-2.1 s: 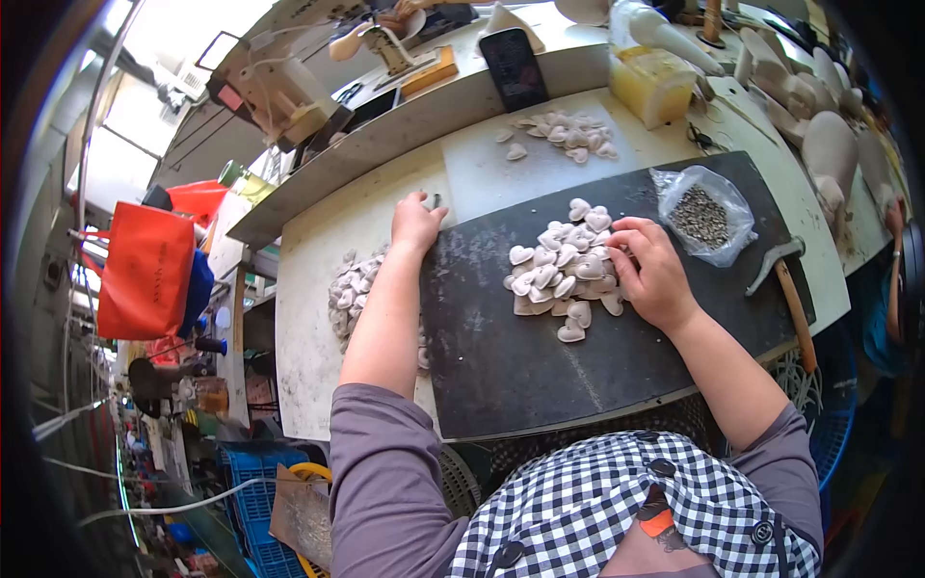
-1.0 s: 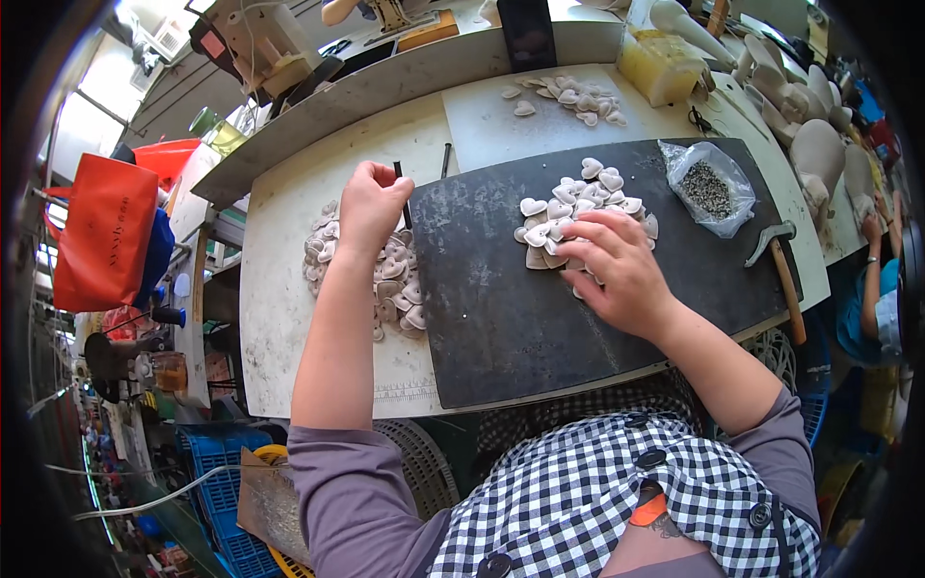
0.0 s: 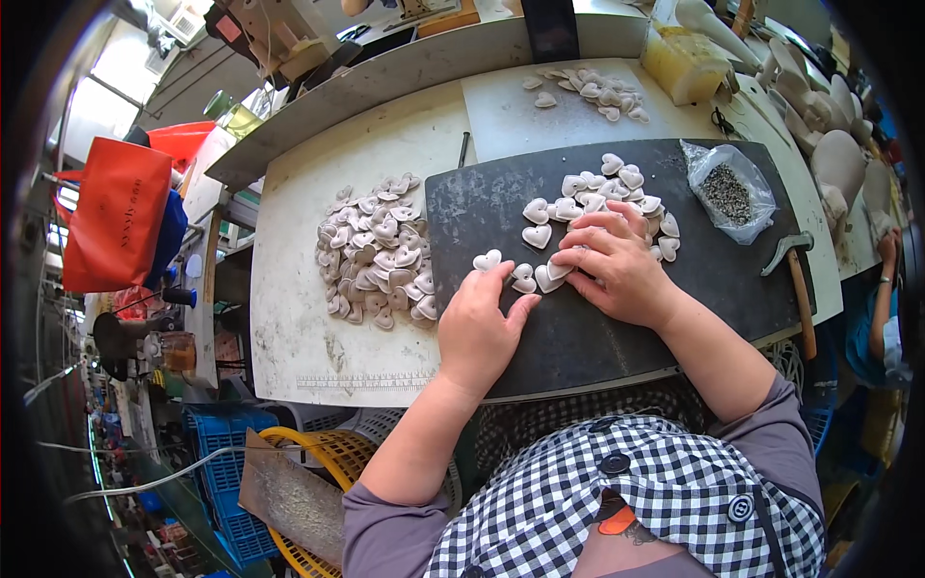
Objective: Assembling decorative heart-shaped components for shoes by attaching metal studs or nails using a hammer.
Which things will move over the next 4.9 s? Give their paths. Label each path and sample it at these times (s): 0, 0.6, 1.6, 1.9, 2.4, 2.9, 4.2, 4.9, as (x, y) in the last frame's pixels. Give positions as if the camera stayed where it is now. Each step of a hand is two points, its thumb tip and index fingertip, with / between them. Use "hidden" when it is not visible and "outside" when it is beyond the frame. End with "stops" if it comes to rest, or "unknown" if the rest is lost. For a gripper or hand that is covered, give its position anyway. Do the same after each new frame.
claw hammer with wooden handle: (798, 279) (798, 279) (798, 279) (798, 279) (798, 279) (798, 279) (802, 272) (581, 292)
dark metal punch rod: (507, 283) (511, 293) (531, 213) (506, 212) (508, 209) (469, 306) (439, 327) (474, 286)
pale padded fabric heart: (487, 262) (505, 302) stops
left hand: (529, 296)/(509, 265) (533, 298)/(509, 292) (538, 222)/(533, 203) (527, 221)/(512, 203) (514, 217)/(510, 200) (490, 290)/(481, 285) (445, 324)/(440, 308) (489, 290)/(487, 284)
right hand: (570, 279)/(564, 261) (551, 237)/(538, 222) (586, 250)/(572, 231) (580, 229)/(576, 207) (585, 214)/(566, 213) (578, 238)/(585, 226) (809, 285)/(817, 282) (623, 336)/(624, 313)

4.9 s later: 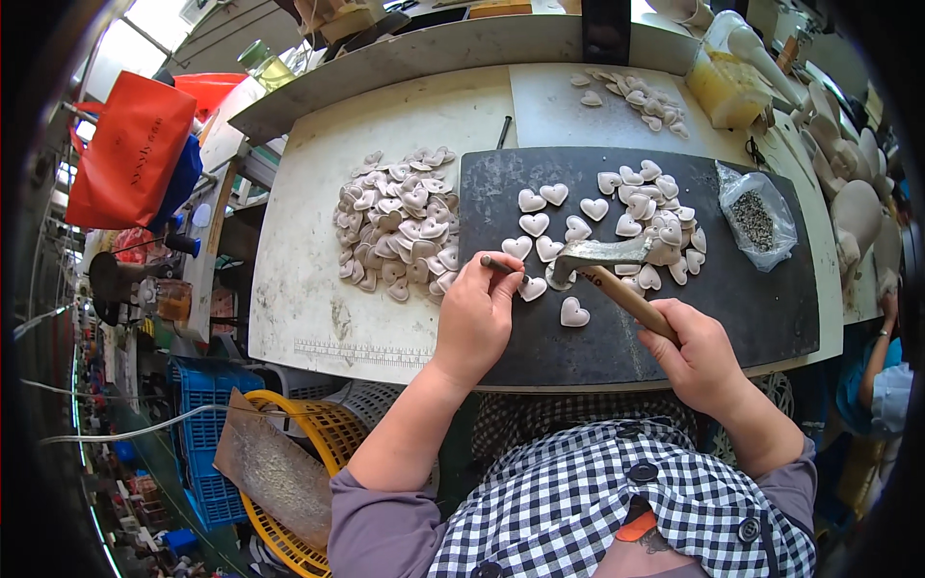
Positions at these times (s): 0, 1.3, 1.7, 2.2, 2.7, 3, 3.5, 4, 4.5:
claw hammer with wooden handle: (614, 286) (602, 300) (673, 282) (591, 297) (587, 259) (582, 262) (584, 261) (591, 251) (593, 227)
dark metal punch rod: (500, 267) (507, 273) (541, 281) (477, 261) (488, 228) (507, 245) (498, 227) (517, 236) (485, 231)
left hand: (515, 274)/(513, 267) (517, 282)/(519, 274) (528, 288)/(533, 280) (494, 262)/(491, 264) (502, 238)/(501, 234) (505, 245)/(507, 241) (505, 236)/(503, 234) (512, 245)/(516, 236) (500, 239)/(491, 238)
right hand: (644, 338)/(646, 316) (625, 345)/(639, 332) (649, 342)/(657, 312) (619, 336)/(625, 316) (612, 296)/(622, 278) (610, 302)/(621, 282) (609, 300)/(624, 288) (618, 294)/(629, 278) (613, 283)/(622, 260)

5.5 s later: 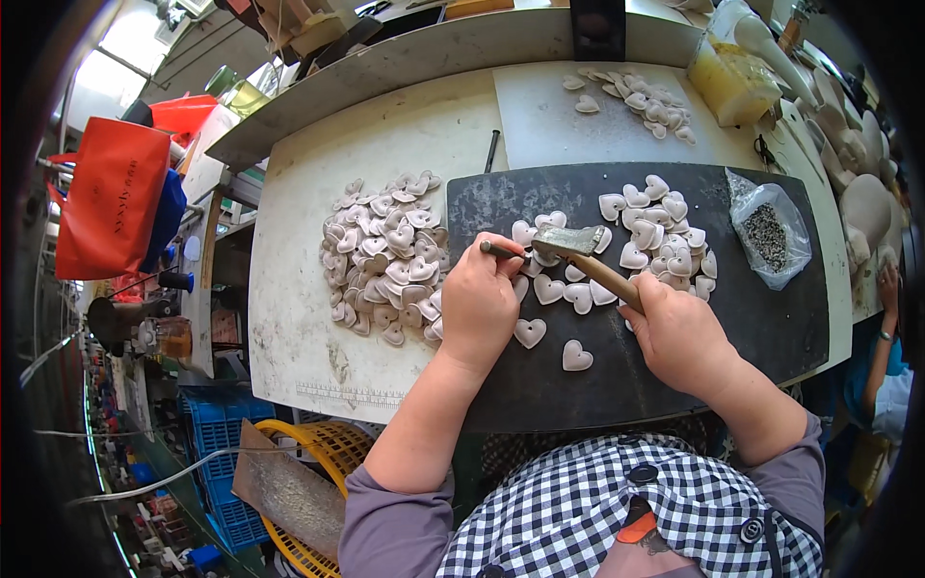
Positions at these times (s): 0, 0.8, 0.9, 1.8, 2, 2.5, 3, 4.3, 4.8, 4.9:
claw hammer with wooden handle: (596, 270) (594, 271) (595, 272) (582, 252) (614, 237) (634, 219) (600, 263) (578, 261) (622, 260) (606, 233)
dark metal punch rod: (502, 251) (497, 241) (509, 248) (459, 244) (514, 238) (518, 225) (479, 245) (484, 235) (520, 231) (498, 242)
pale padded fabric heart: (523, 233) (523, 233) (523, 233) (523, 233) (523, 233) (517, 230) (517, 257) stops
left hand: (510, 259)/(513, 252) (506, 248)/(509, 244) (512, 252)/(517, 246) (485, 244)/(479, 241) (516, 244)/(510, 241) (510, 238)/(509, 224) (501, 252)/(480, 237) (493, 240)/(496, 239) (513, 246)/(512, 242) (506, 243)/(500, 239)
right hand: (626, 311)/(642, 302) (622, 316)/(637, 306) (623, 314)/(638, 305) (620, 303)/(633, 292) (634, 293)/(643, 283) (642, 285)/(643, 279) (627, 305)/(632, 290) (611, 307)/(628, 300) (626, 297)/(639, 274) (619, 290)/(631, 269)

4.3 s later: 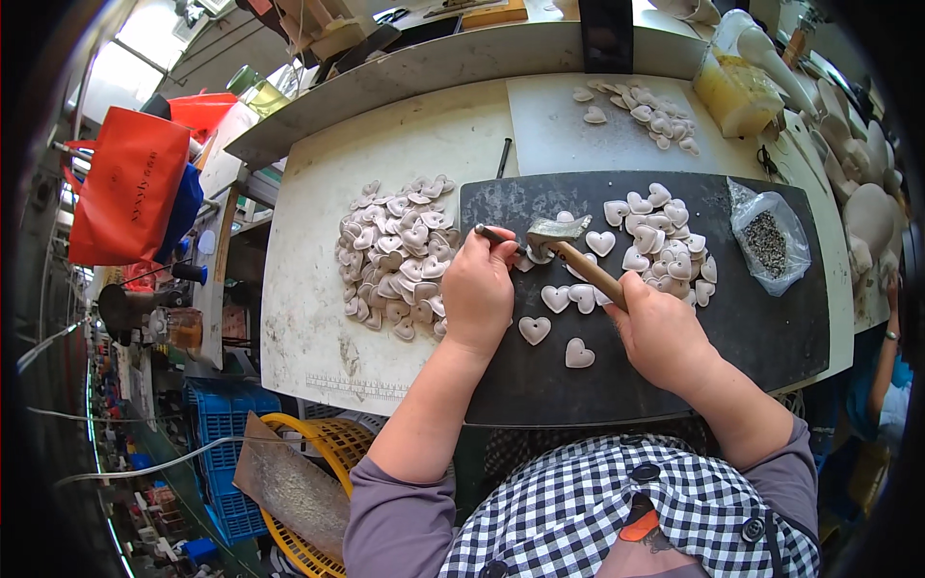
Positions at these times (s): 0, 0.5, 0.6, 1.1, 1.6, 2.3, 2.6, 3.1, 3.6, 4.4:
claw hammer with wooden handle: (582, 264) (622, 261) (608, 236) (627, 241) (656, 266) (629, 348) (623, 354) (621, 359) (627, 355) (616, 356)
dark metal punch rod: (494, 237) (529, 235) (507, 244) (527, 291) (517, 318) (507, 339) (523, 334) (547, 356) (524, 329) (506, 324)
pale padded fabric heart: (578, 354) (578, 354) (578, 354) (578, 354) (540, 324) (554, 346) stops
left hand: (503, 242)/(506, 241) (522, 248)/(521, 244) (515, 245)/(509, 241) (538, 295)/(525, 280) (544, 340)/(523, 315) (540, 348)/(526, 326) (539, 340)/(539, 324) (539, 340)/(545, 333) (531, 333)/(537, 328) (525, 328)/(517, 324)
right hand: (614, 309)/(630, 302) (626, 296)/(638, 274) (620, 290)/(631, 271) (639, 292)/(645, 288) (662, 317)/(663, 307) (657, 386)/(658, 369) (648, 393)/(657, 377) (644, 394)/(659, 380) (646, 393)/(659, 379) (644, 385)/(652, 366)

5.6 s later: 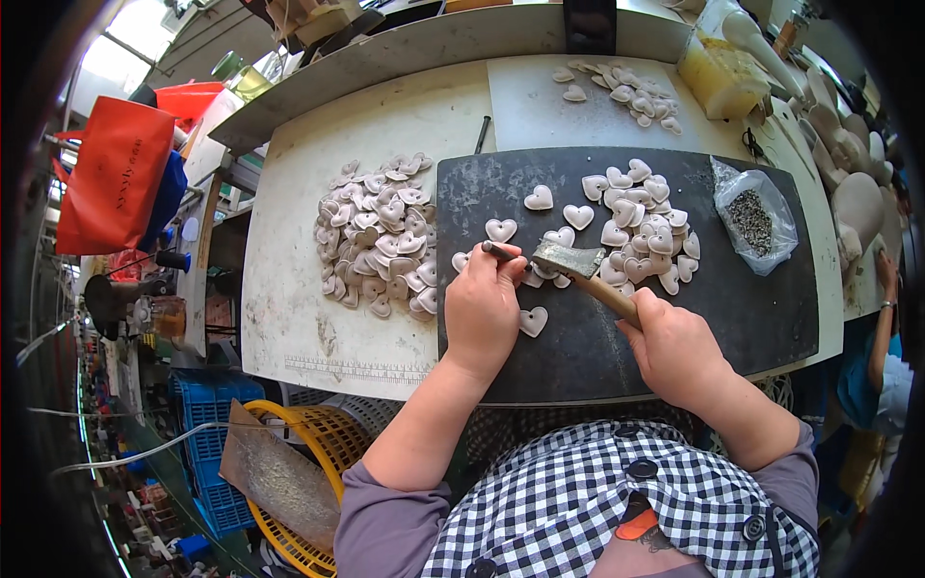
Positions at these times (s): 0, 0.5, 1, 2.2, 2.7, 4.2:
claw hammer with wooden handle: (596, 288) (704, 311) (579, 272) (621, 306) (614, 300) (629, 274)
dark metal punch rod: (500, 253) (538, 257) (441, 264) (506, 249) (519, 270) (506, 259)
left hand: (509, 258)/(511, 255) (531, 267)/(532, 257) (472, 261)/(469, 256) (525, 267)/(523, 245) (527, 278)/(535, 268) (522, 267)/(513, 266)
right hand: (624, 328)/(640, 315) (663, 336)/(665, 312) (616, 314)/(623, 297) (642, 340)/(648, 315) (637, 347)/(651, 332) (646, 325)/(653, 302)

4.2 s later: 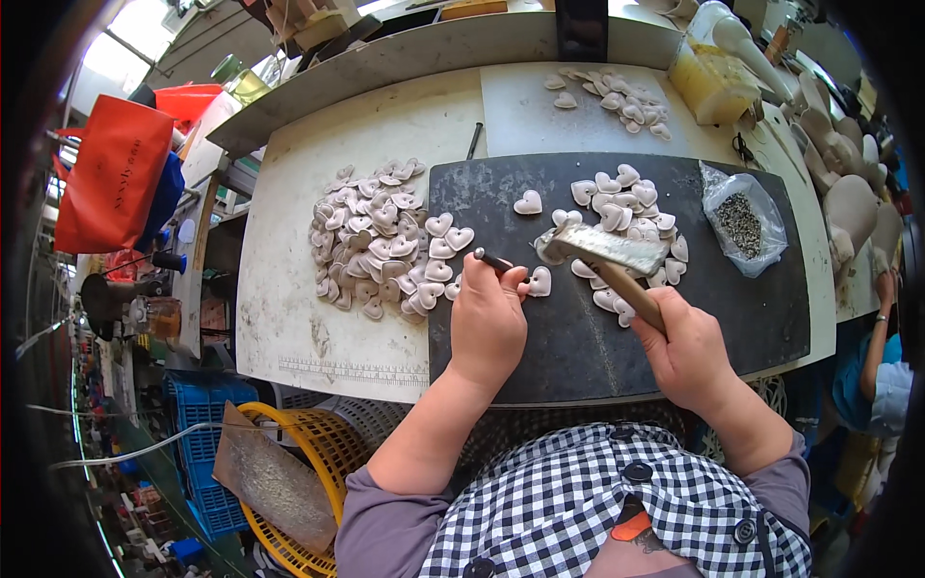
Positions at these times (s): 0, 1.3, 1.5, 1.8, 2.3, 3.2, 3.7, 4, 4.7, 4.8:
claw hammer with wooden handle: (617, 276) (610, 264) (613, 260) (706, 274) (601, 243) (621, 243) (582, 247) (586, 247) (574, 228) (575, 231)
dark metal punch rod: (496, 262) (521, 223) (538, 222) (516, 222) (477, 221) (503, 219) (501, 201) (505, 216) (509, 210) (493, 210)
pale padded fabric heart: (528, 202) (528, 202) (528, 202) (528, 202) (528, 202) (524, 232) stops
left hand: (511, 270)/(503, 269) (524, 230)/(531, 228) (537, 236)/(541, 230) (547, 241)/(550, 232) (499, 221)/(500, 224) (515, 243)/(506, 220) (510, 211)/(509, 207) (501, 220)/(511, 217) stops
right hand: (634, 326)/(641, 303) (632, 311)/(647, 301) (637, 307)/(648, 297) (667, 301)/(672, 278) (627, 290)/(639, 283) (638, 293)/(643, 280) (612, 295)/(629, 285) (612, 297)/(630, 289) (621, 276)/(637, 267) (620, 276)/(636, 268)

